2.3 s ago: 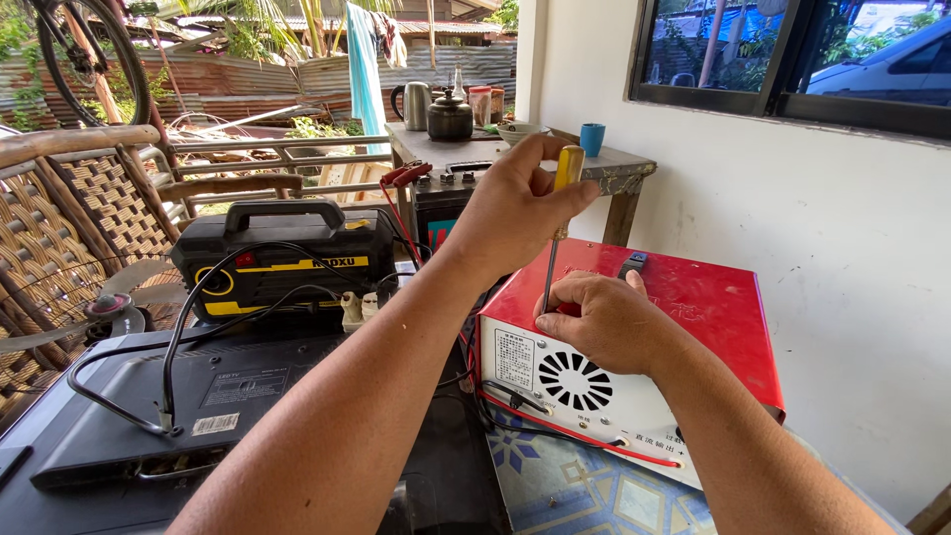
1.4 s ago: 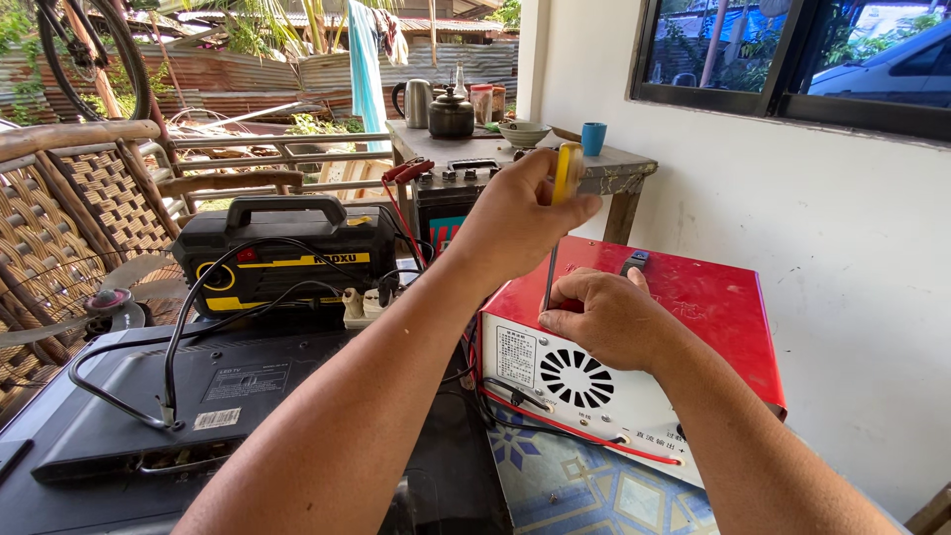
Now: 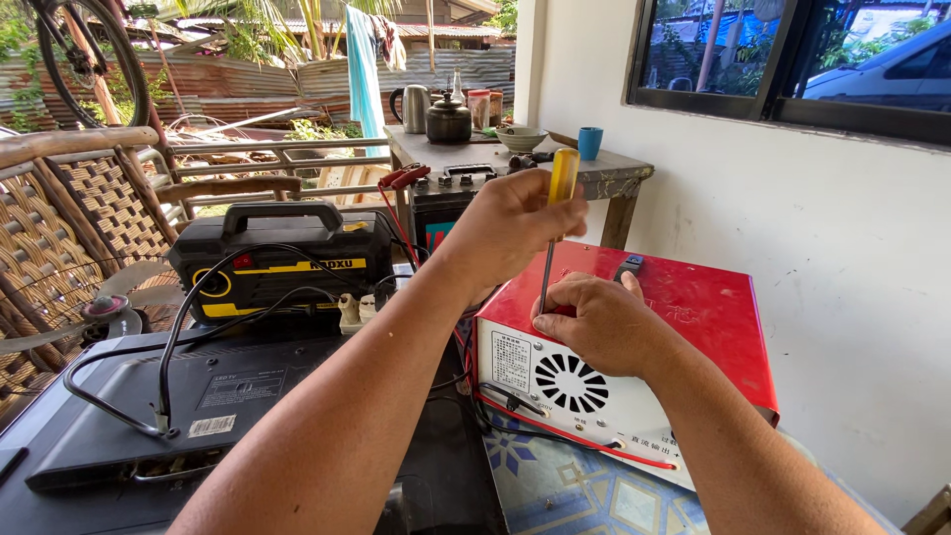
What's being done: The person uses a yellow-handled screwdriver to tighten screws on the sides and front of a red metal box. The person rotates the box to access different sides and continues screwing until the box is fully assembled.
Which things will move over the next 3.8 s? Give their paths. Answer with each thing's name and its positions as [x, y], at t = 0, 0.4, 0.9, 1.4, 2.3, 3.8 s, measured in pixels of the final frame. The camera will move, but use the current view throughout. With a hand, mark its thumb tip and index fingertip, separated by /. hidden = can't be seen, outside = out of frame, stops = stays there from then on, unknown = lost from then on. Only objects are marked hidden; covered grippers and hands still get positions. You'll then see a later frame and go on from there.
yellow-handled screwdriver: [556, 218] [560, 215] [565, 218] [560, 218] [547, 215] [432, 264]
left hand: [580, 209]/[579, 199] [577, 212]/[562, 198] [576, 206]/[581, 192] [590, 210]/[587, 199] [572, 202]/[557, 184] [419, 247]/[416, 240]

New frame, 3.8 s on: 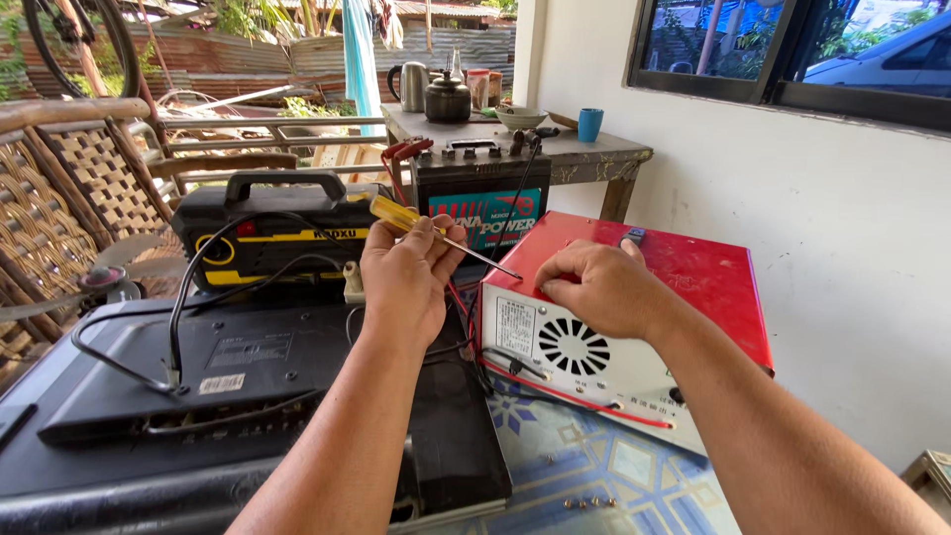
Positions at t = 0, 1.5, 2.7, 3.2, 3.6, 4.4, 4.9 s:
yellow-handled screwdriver: [435, 235] [503, 257] [527, 441] [526, 436] [498, 425] [449, 231] [458, 260]
left hand: [423, 217]/[420, 210] [513, 259]/[518, 245] [523, 459]/[540, 419] [530, 459]/[539, 418] [526, 418]/[511, 399] [479, 223]/[482, 222] [471, 251]/[462, 253]
right hand: [546, 289]/[544, 291] [544, 289]/[558, 289] [561, 461]/[541, 404] [556, 464]/[539, 405] [553, 466]/[548, 416] [703, 315]/[735, 303] [719, 325]/[742, 298]

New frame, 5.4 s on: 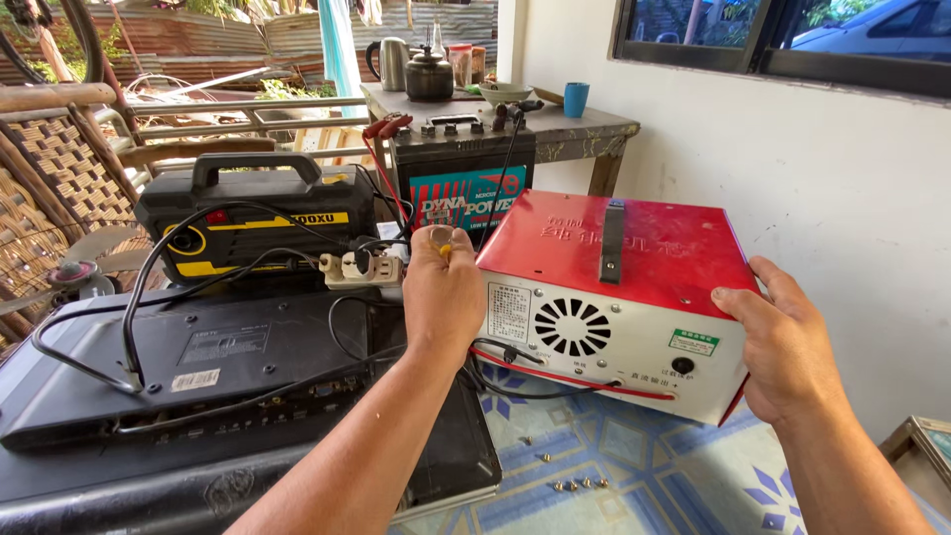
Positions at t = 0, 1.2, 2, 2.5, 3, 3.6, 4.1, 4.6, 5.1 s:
yellow-handled screwdriver: [443, 242] [476, 228] [543, 240] [521, 224] [553, 253] [480, 235] [471, 236] [369, 328] [300, 387]
red metal battery charger box: [609, 297] [620, 317] [604, 310] [593, 304] [601, 300] [576, 293] [581, 293] [608, 297] [608, 297]
black flat-screen TV: [208, 409] [208, 409] [208, 409] [208, 409] [208, 409] [208, 409] [208, 409] [210, 429] [198, 435]
left hand: [457, 231]/[458, 239] [493, 221]/[468, 215] [566, 228]/[546, 210] [540, 228]/[527, 217] [581, 249]/[555, 223] [503, 224]/[486, 211] [493, 227]/[480, 211] [384, 344]/[379, 301] [308, 415]/[303, 366]
right hand: [723, 290]/[744, 262] [749, 247]/[746, 254] [749, 251]/[747, 258] [727, 254]/[721, 266] [725, 259]/[702, 264] [704, 272]/[676, 274] [683, 281]/[727, 251] [432, 421]/[480, 404] [435, 394]/[478, 384]

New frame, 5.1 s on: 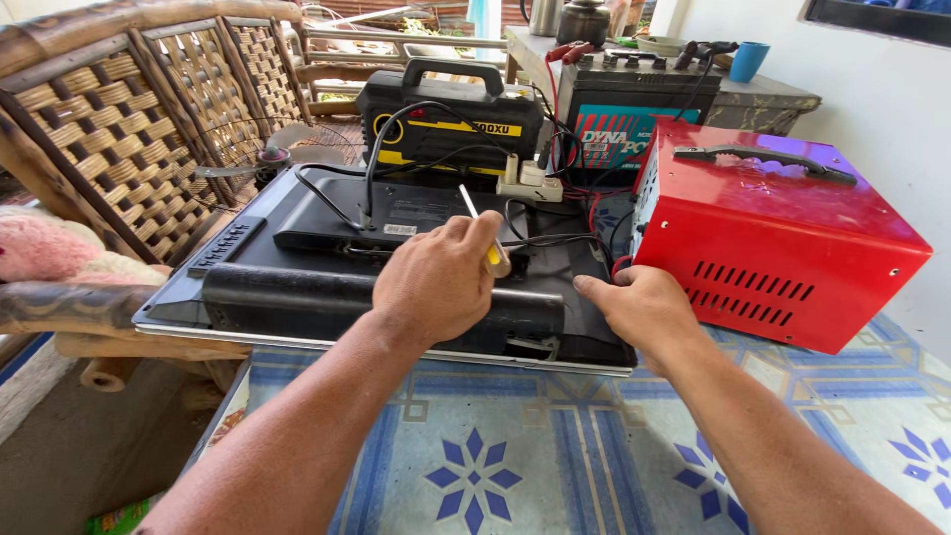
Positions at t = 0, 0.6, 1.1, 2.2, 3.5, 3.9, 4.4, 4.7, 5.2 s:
yellow-handled screwdriver: [484, 238] [472, 243] [462, 248] [514, 192] [681, 150] [718, 176] [728, 174] [709, 161] [736, 188]
red metal battery charger box: [765, 235] [765, 235] [765, 235] [765, 235] [730, 225] [704, 248] [710, 248] [710, 236] [714, 244]
black flat-screen TV: [389, 267] [388, 261] [378, 260] [363, 258] stops
left hand: [486, 262]/[489, 222] [488, 250]/[465, 236] [476, 247]/[454, 242] [525, 215]/[524, 172] [690, 144]/[678, 127] [724, 176]/[712, 156] [736, 180]/[727, 151] [727, 150]/[718, 127] [749, 187]/[735, 158]
right hand: [580, 281]/[613, 288] [571, 292]/[606, 290] [567, 296]/[601, 291] [570, 266]/[604, 234] [820, 216]/[814, 190] [821, 182]/[814, 191] [819, 173]/[824, 159] [842, 183]/[862, 171] [865, 185]/[859, 190]

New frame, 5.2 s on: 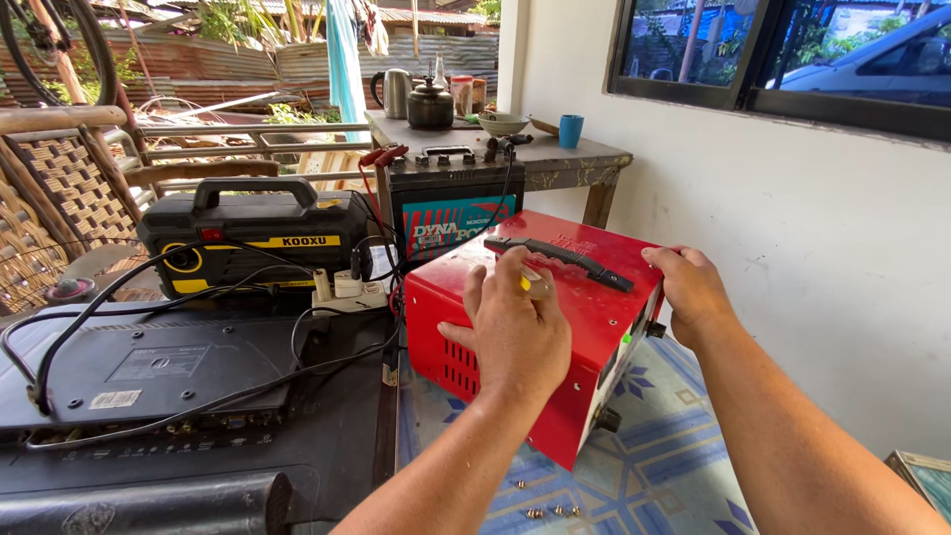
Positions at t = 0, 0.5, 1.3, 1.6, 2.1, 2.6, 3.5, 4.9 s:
yellow-handled screwdriver: [529, 282] [491, 263] [517, 279] [487, 277] [460, 264] [513, 184] [625, 203] [647, 202]
left hand: [538, 283]/[524, 252] [510, 261]/[496, 236] [528, 278]/[515, 256] [504, 277]/[495, 251] [477, 271]/[473, 248] [533, 177]/[525, 194] [662, 214]/[620, 217] [679, 216]/[642, 225]
right hand: [651, 250]/[651, 252] [647, 255]/[662, 258] [650, 273]/[662, 280] [641, 284]/[660, 292] [643, 320]/[664, 323] [640, 288]/[628, 278] [610, 307]/[603, 306] [620, 297]/[610, 302]

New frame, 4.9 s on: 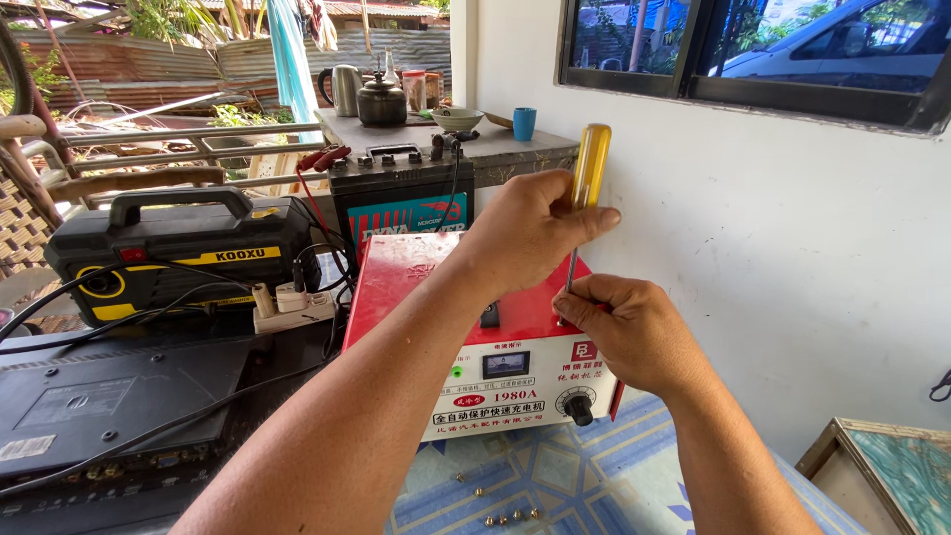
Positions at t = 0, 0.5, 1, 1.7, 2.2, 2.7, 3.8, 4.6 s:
left hand: [611, 218]/[578, 228] [611, 210]/[579, 215] [606, 187]/[599, 166] [589, 194]/[568, 187] [600, 208]/[574, 196] [600, 212]/[578, 190] [602, 180]/[601, 178] [608, 206]/[592, 214]

